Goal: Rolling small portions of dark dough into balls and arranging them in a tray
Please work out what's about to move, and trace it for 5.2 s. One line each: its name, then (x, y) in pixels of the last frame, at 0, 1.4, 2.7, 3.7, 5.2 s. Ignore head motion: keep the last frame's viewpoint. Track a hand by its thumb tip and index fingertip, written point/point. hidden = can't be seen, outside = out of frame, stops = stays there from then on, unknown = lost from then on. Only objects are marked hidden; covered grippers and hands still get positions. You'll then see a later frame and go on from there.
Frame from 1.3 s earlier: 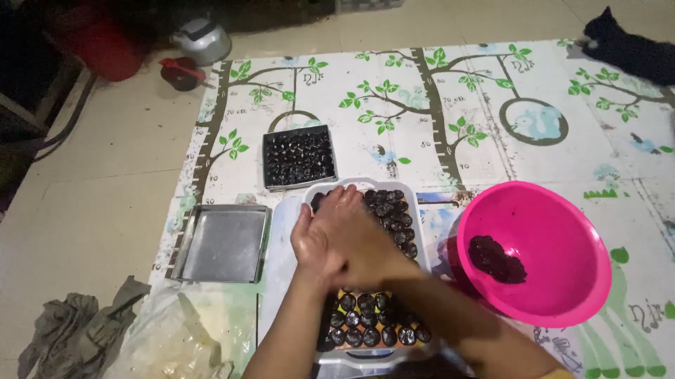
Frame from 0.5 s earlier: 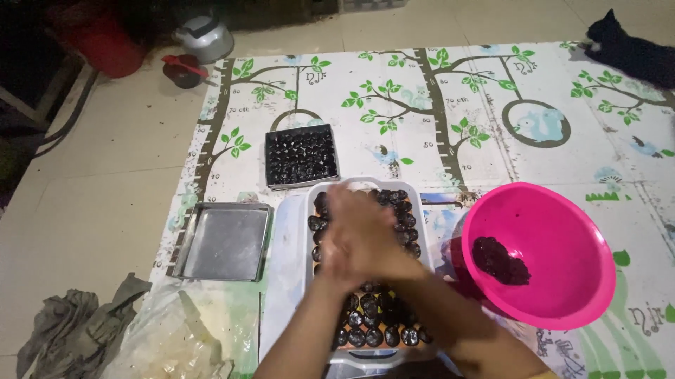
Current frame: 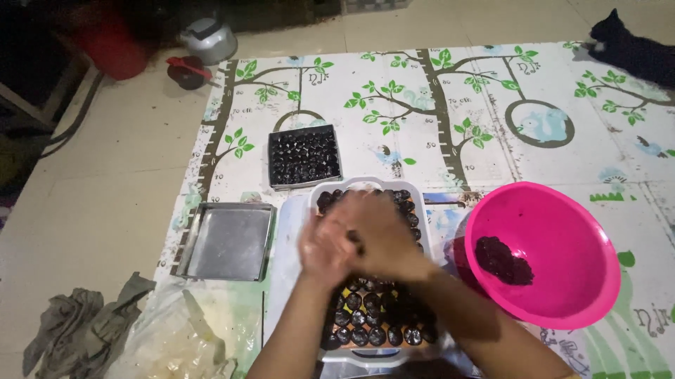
dark dough ball: (354, 239) hidden (361, 189) (358, 183) (366, 184)
left hand: (314, 208)/(355, 195) (368, 185)/(372, 181) (360, 178)/(365, 177) (353, 182)/(359, 175) (364, 190)/(366, 173)
right hand: (336, 273)/(339, 212) (365, 195)/(362, 173) (362, 203)/(373, 164) (366, 200)/(379, 163) (370, 194)/(372, 169)

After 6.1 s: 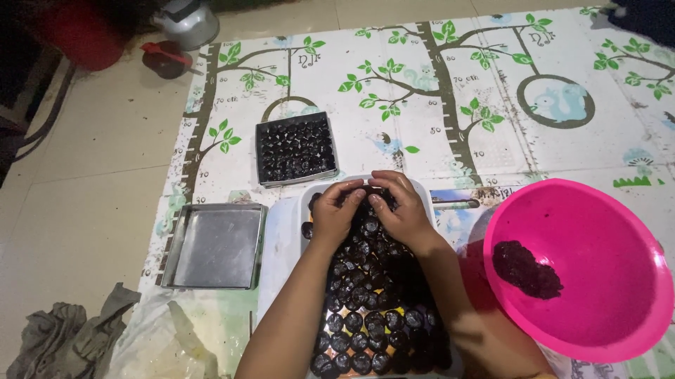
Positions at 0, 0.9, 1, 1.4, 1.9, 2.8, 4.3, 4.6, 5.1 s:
dark dough ball: (369, 193) (410, 180) (408, 192) (413, 206) stops
left hand: (366, 193)/(362, 183) (349, 189)/(349, 175) (343, 188)/(350, 174) (329, 187)/(351, 176) (327, 187)/(351, 177) (320, 192)/(346, 180) stops
right hand: (371, 196)/(370, 187) (414, 182)/(419, 168) (414, 193)/(418, 182) (409, 210)/(415, 199) (411, 346)/(404, 306) (532, 300)/(508, 252) (531, 286)/(513, 260) (536, 286)/(514, 261) (529, 288)/(524, 272)

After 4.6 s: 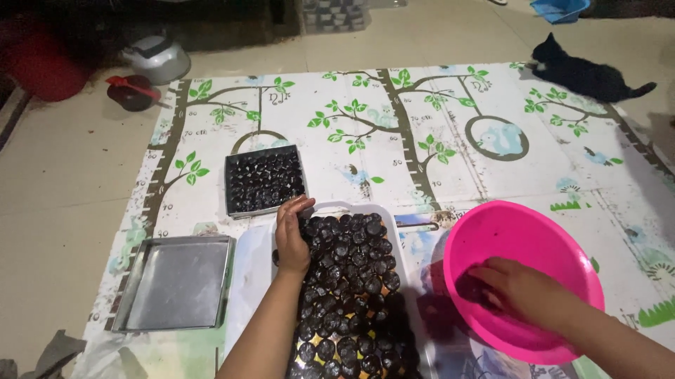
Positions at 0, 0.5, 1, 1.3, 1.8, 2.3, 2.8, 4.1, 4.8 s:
small piece of dark dough: hidden hidden hidden hidden (499, 279) (499, 280) hidden (353, 220) (343, 228)
left hand: (288, 212)/(314, 202) (286, 214)/(314, 204) (332, 227)/(338, 212) (332, 229)/(337, 224) (331, 230)/(337, 218) (332, 232)/(338, 219) (330, 230)/(336, 219) (334, 237)/(340, 208) (344, 239)/(346, 219)
right hand: (490, 298)/(469, 277) (485, 301)/(479, 286) (493, 302)/(487, 298) (490, 302)/(478, 288) (488, 290)/(481, 285) (486, 294)/(486, 293) (497, 302)/(481, 293) (353, 233)/(361, 210) (346, 234)/(348, 222)

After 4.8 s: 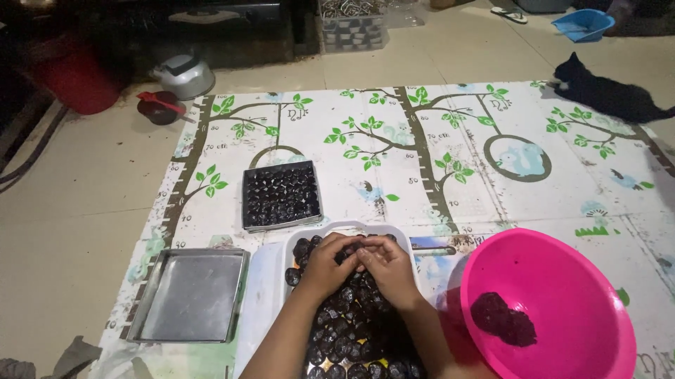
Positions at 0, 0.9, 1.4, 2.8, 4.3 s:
left hand: (359, 258)/(361, 238) (350, 248)/(356, 249) stops
right hand: (361, 252)/(363, 240) (353, 265)/(366, 244) (378, 250)/(370, 240) (363, 257)/(363, 243) (358, 257)/(356, 241)

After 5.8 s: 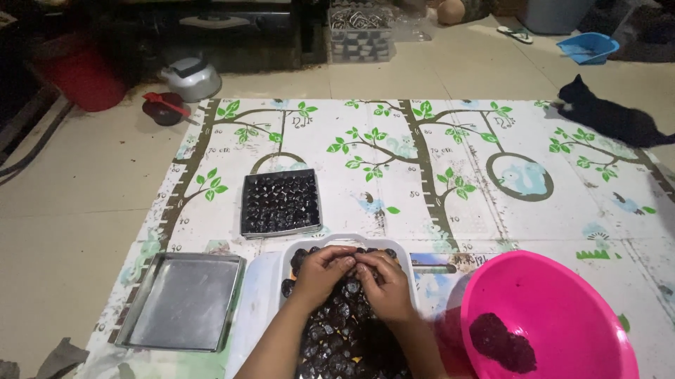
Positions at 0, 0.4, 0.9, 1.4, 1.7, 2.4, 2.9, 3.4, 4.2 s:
left hand: (351, 264)/(355, 251) (349, 264)/(351, 248) (346, 261)/(348, 245) (340, 254)/(343, 241) (342, 258)/(341, 243) (343, 259)/(345, 246) (340, 263)/(351, 247) (348, 266)/(352, 248) (348, 265)/(351, 255)
right hand: (360, 270)/(357, 258) (358, 270)/(357, 252) (359, 272)/(358, 254) (359, 274)/(358, 253) (359, 275)/(365, 241) (359, 277)/(369, 238) (358, 277)/(357, 247) (359, 274)/(357, 255) (359, 273)/(359, 259)

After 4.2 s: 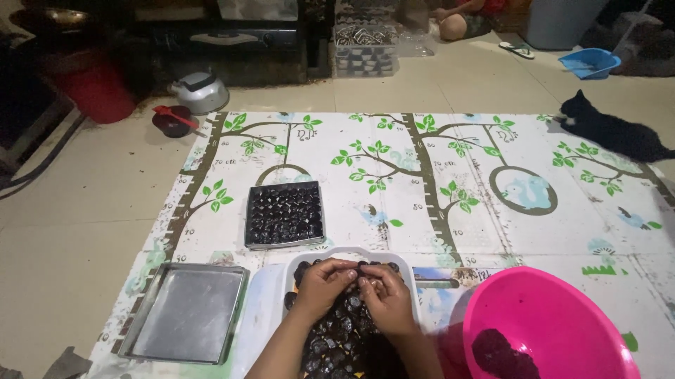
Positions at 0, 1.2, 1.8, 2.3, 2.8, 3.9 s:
left hand: (352, 277)/(355, 266) (352, 275)/(357, 267) (351, 276)/(355, 270) (344, 267)/(350, 265) (345, 258)/(346, 250) (339, 261)/(343, 253)

